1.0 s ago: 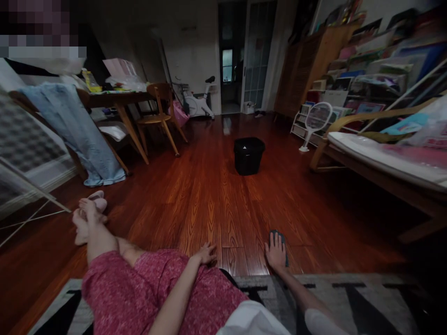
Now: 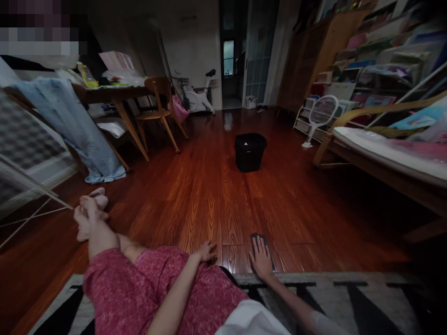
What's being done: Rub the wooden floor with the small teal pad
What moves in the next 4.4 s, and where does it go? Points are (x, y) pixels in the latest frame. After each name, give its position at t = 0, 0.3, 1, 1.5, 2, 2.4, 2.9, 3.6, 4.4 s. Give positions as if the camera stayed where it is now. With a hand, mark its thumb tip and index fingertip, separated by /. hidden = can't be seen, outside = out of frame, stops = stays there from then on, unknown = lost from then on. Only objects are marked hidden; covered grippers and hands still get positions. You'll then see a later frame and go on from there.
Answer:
small teal pad: (261, 249) (250, 235) (244, 247) (236, 234) (234, 235) (234, 236) (239, 235) (249, 251) (250, 247)
right hand: (250, 251)/(253, 238) (239, 237)/(241, 225) (233, 254)/(232, 239) (225, 240)/(225, 228) (225, 240)/(224, 228) (224, 243)/(223, 231) (230, 240)/(229, 228) (241, 259)/(239, 245) (240, 256)/(239, 241)

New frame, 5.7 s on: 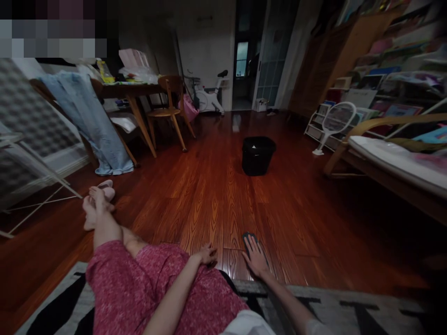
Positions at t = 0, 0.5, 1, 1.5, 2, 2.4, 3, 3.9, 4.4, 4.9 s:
small teal pad: (253, 248) (254, 240) (260, 239) (258, 243) (276, 235) (248, 242) (285, 241) (282, 245) (241, 240) (268, 241)
left hand: (218, 261)/(215, 248) (220, 261)/(216, 248) (218, 260)/(215, 249) (219, 261)/(216, 248) (217, 261)/(215, 249) (219, 261)/(216, 250) (219, 261)/(217, 250) (217, 260)/(217, 251) (204, 245)/(206, 242) (217, 261)/(217, 253)
right hand: (243, 251)/(243, 237) (245, 245)/(245, 233) (250, 241)/(251, 230) (249, 248)/(249, 235) (266, 234)/(270, 227) (238, 244)/(240, 232) (275, 236)/(281, 229) (274, 248)/(272, 236) (235, 244)/(234, 232) (262, 245)/(259, 234)

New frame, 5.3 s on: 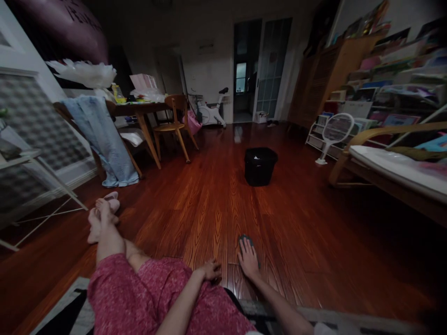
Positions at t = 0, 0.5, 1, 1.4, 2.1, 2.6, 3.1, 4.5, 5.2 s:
small teal pad: (247, 248) (274, 257) (250, 257) (266, 251) (253, 265) (263, 249) (251, 260) (244, 252) (256, 242)
right hand: (241, 252)/(240, 240) (269, 263)/(264, 250) (241, 260)/(240, 247) (258, 253)/(258, 243) (247, 270)/(244, 255) (254, 248)/(255, 237) (242, 263)/(241, 250) (237, 256)/(235, 244) (248, 244)/(249, 234)

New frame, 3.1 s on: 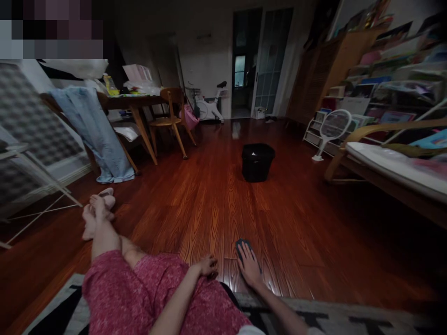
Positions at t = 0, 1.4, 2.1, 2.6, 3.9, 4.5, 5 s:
small teal pad: (247, 254) (240, 246) (252, 237) (259, 267) (260, 247) (255, 260) (246, 244)
right hand: (238, 257)/(237, 244) (233, 251)/(231, 239) (244, 239)/(245, 229) (249, 271)/(247, 256) (252, 250)/(252, 238) (244, 262)/(246, 248) (238, 245)/(238, 234)

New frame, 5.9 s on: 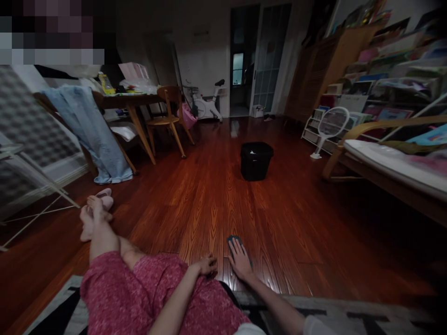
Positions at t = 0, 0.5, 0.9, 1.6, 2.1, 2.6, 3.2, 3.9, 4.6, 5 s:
small teal pad: (237, 250) (235, 256) (255, 253) (238, 260) (233, 255) (273, 247) (263, 255) (224, 261) (260, 248) (222, 259)
left hand: (218, 270)/(216, 259) (220, 269)/(217, 259) (218, 270)/(217, 260) (214, 268)/(214, 262) (214, 264)/(213, 249) stops
right hand: (229, 254)/(228, 241) (226, 263)/(224, 248) (249, 259)/(245, 247) (231, 267)/(229, 253) (227, 264)/(224, 250) (262, 245)/(264, 234) (262, 266)/(255, 252) (221, 272)/(215, 259) (248, 245)/(253, 235) (221, 272)/(213, 258)

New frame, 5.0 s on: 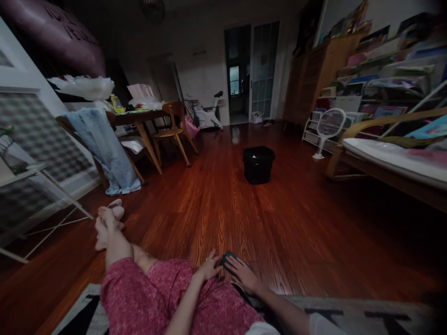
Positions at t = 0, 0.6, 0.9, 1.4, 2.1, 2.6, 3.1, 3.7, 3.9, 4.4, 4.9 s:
small teal pad: (233, 263) (291, 252) (234, 251) (279, 256) (236, 264) (296, 254) (240, 255) (310, 260) (304, 259) (232, 260) (277, 250)
right hand: (233, 277)/(224, 263) (277, 244)/(280, 233) (229, 257)/(226, 245) (275, 263)/(268, 251) (234, 277)/(227, 263) (286, 252)/(284, 241) (235, 258)/(231, 245) (300, 257)/(300, 246) (290, 252)/(296, 242) (227, 268)/(221, 253) (271, 254)/(265, 243)

